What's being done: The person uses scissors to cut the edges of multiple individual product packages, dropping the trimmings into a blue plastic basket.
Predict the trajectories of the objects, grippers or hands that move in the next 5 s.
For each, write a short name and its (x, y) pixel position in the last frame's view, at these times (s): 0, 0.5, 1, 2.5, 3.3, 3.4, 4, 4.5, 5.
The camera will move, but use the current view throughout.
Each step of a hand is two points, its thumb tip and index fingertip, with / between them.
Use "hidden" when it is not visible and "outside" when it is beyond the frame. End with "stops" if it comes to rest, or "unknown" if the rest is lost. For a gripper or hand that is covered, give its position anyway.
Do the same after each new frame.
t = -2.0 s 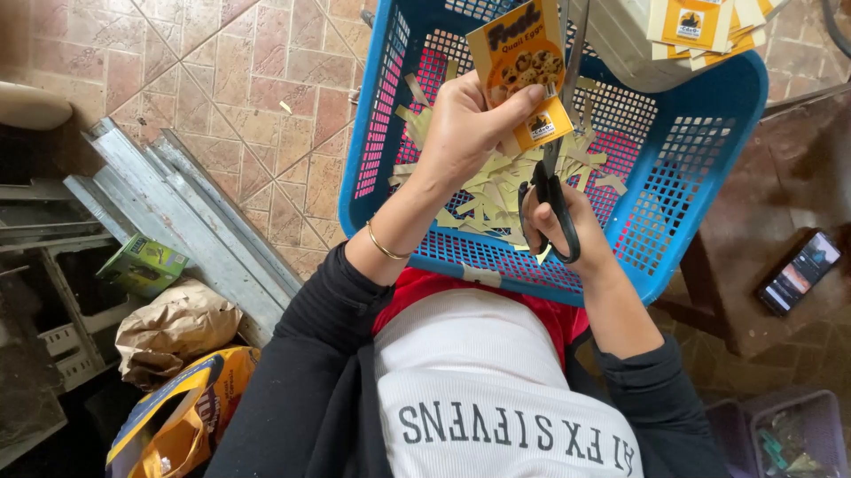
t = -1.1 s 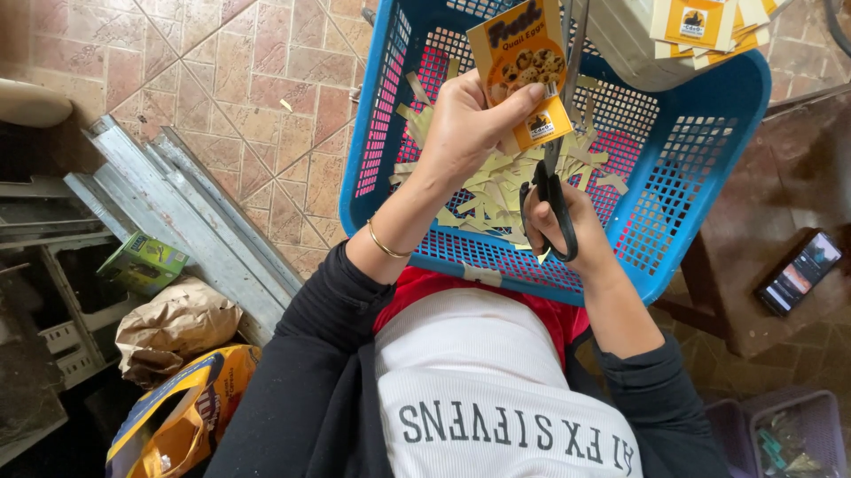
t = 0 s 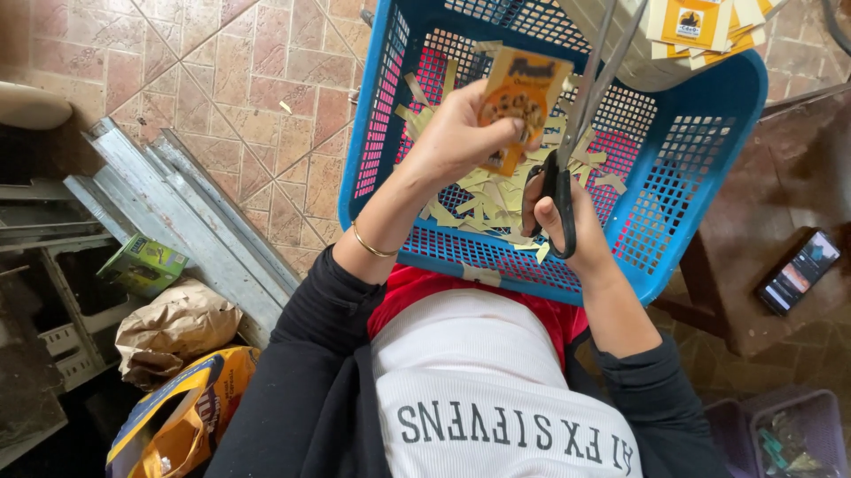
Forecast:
black-handled scissors: (568, 141) (572, 142) (584, 144) (542, 146) (541, 145) (541, 145) (540, 145) stops
orange quail egg package label: (516, 110) (516, 156) (519, 184) (519, 101) (516, 102) (516, 102) (514, 101) stops
left hand: (523, 127)/(529, 109) (522, 170)/(526, 163) (526, 200)/(517, 188) (536, 101)/(544, 80) (535, 99)/(541, 81) (534, 99)/(541, 82) (533, 98)/(539, 84) (530, 99)/(536, 90) (526, 98)/(532, 93)
right hand: (540, 205)/(526, 203) (538, 194)/(527, 194) (528, 191)/(529, 205) (522, 217)/(513, 223) (526, 215)/(514, 224) (528, 215)/(515, 224) (528, 213)/(517, 225) (528, 215)/(518, 230) (525, 215)/(522, 236)

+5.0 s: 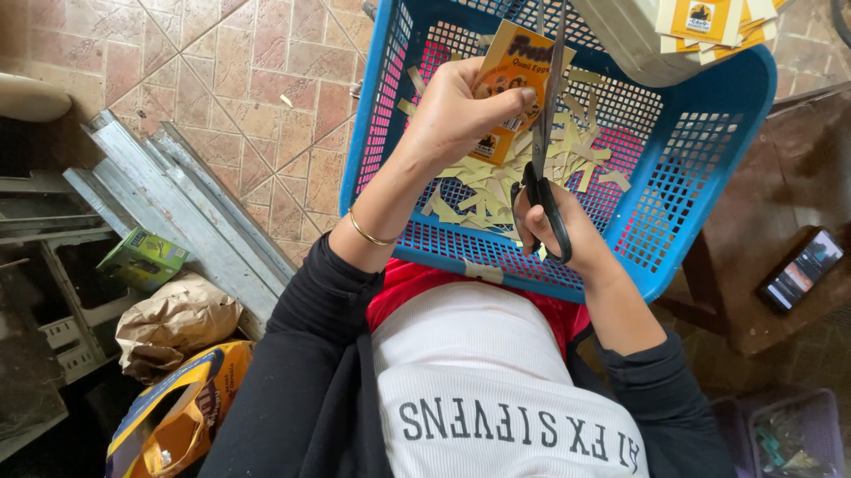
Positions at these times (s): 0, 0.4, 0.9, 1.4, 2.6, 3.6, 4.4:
orange quail egg package label: (513, 93) (509, 92) (507, 92) (500, 93) (509, 106) stops
left hand: (531, 93)/(537, 87) (527, 93)/(532, 92) (525, 93)/(533, 88) (515, 98)/(524, 96) (526, 107)/(533, 107) (530, 94)/(511, 104) (530, 92)/(523, 102)

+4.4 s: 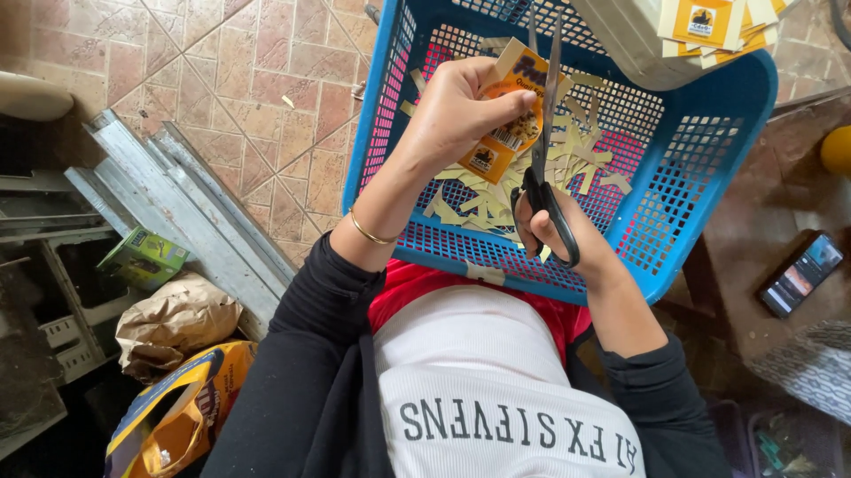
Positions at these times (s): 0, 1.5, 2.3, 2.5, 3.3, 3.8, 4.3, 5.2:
black-handled scissors: (540, 151) (560, 147) (561, 144) (561, 144) (556, 143) (536, 152) (547, 143) (535, 167)
orange quail egg package label: (511, 114) (536, 125) (538, 127) (537, 127) (512, 116) (496, 107) (507, 131) (500, 196)
left hand: (532, 94)/(525, 104) (541, 100)/(546, 93) (541, 102)/(547, 93) (542, 102)/(546, 92) (520, 94)/(522, 79) (500, 85)/(498, 70) (511, 107)/(520, 91) (530, 97)/(523, 112)
right hand: (536, 217)/(529, 239) (545, 214)/(530, 215) (543, 212)/(535, 223) (543, 210)/(534, 217) (540, 210)/(537, 233) (532, 214)/(527, 237) (537, 204)/(513, 208) (515, 236)/(531, 251)

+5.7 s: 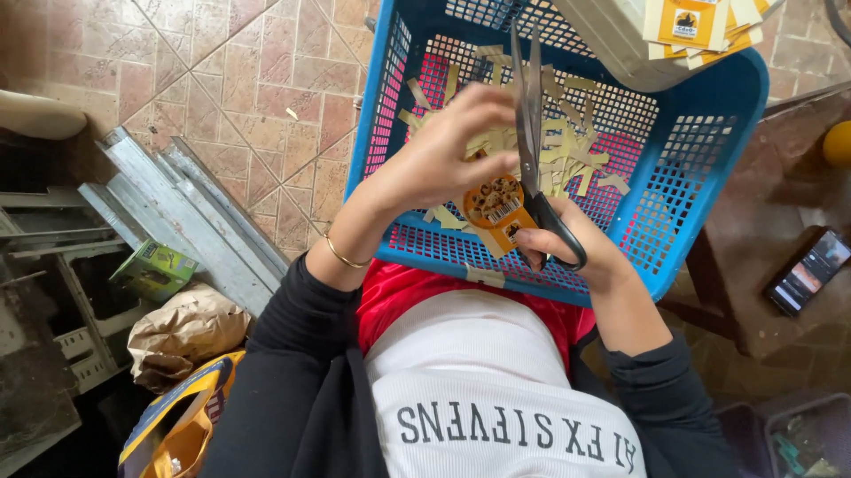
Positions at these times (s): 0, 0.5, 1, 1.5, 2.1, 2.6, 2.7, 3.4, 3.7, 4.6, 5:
black-handled scissors: (529, 167) (570, 140) (539, 152) stops
orange quail egg package label: (495, 202) (505, 171) (496, 27) (508, 30) (517, 35) stops
left hand: (516, 162)/(516, 132) (490, 164)/(490, 158) (511, 59)/(506, 63) (515, 67)/(521, 58) (523, 71)/(527, 77) stops
right hand: (510, 236)/(527, 250) (531, 197)/(532, 212) (520, 218)/(510, 218) (518, 220)/(514, 223) (516, 214)/(519, 229) (516, 213)/(522, 230) (516, 213)/(520, 227) (517, 213)/(524, 230) (523, 214)/(524, 228) stops

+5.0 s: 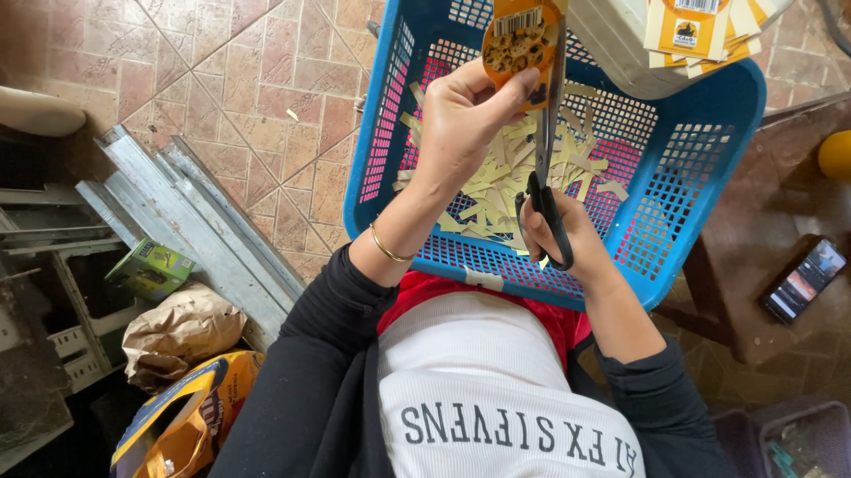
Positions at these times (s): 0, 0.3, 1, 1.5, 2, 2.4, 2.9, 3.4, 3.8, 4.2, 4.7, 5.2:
orange quail egg package label: (521, 42) (520, 42) (518, 43) (517, 45) (533, 60) (531, 59) (527, 59) (524, 61) (517, 76) stops
left hand: (529, 77)/(535, 82) (529, 77)/(532, 81) (527, 78)/(531, 86) (526, 78)/(530, 85) (539, 92)/(546, 85) (539, 92)/(544, 81) (537, 91)/(541, 91) (541, 93)/(543, 77) (531, 83)/(536, 69) stops

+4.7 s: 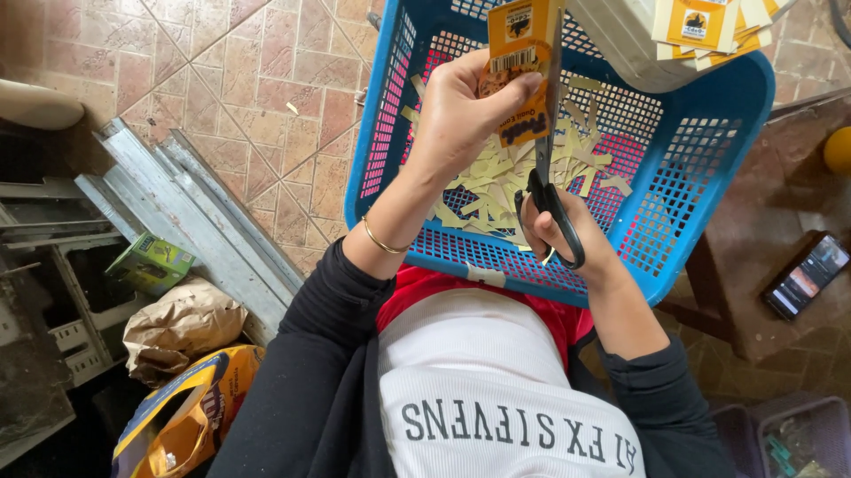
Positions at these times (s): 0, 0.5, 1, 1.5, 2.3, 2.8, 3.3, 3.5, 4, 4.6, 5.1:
left hand: (533, 80)/(538, 68) (533, 80)/(538, 68) (534, 80)/(537, 73) (539, 84)/(533, 82) (542, 88)/(540, 93) (544, 87)/(541, 88) (541, 91)/(542, 83) (540, 90)/(542, 87) (540, 88)/(538, 94) (539, 90)/(535, 103) (539, 90)/(540, 93)
right hand: (536, 219)/(536, 239) (534, 218)/(535, 240) (536, 217)/(535, 233) (540, 217)/(532, 230) stops

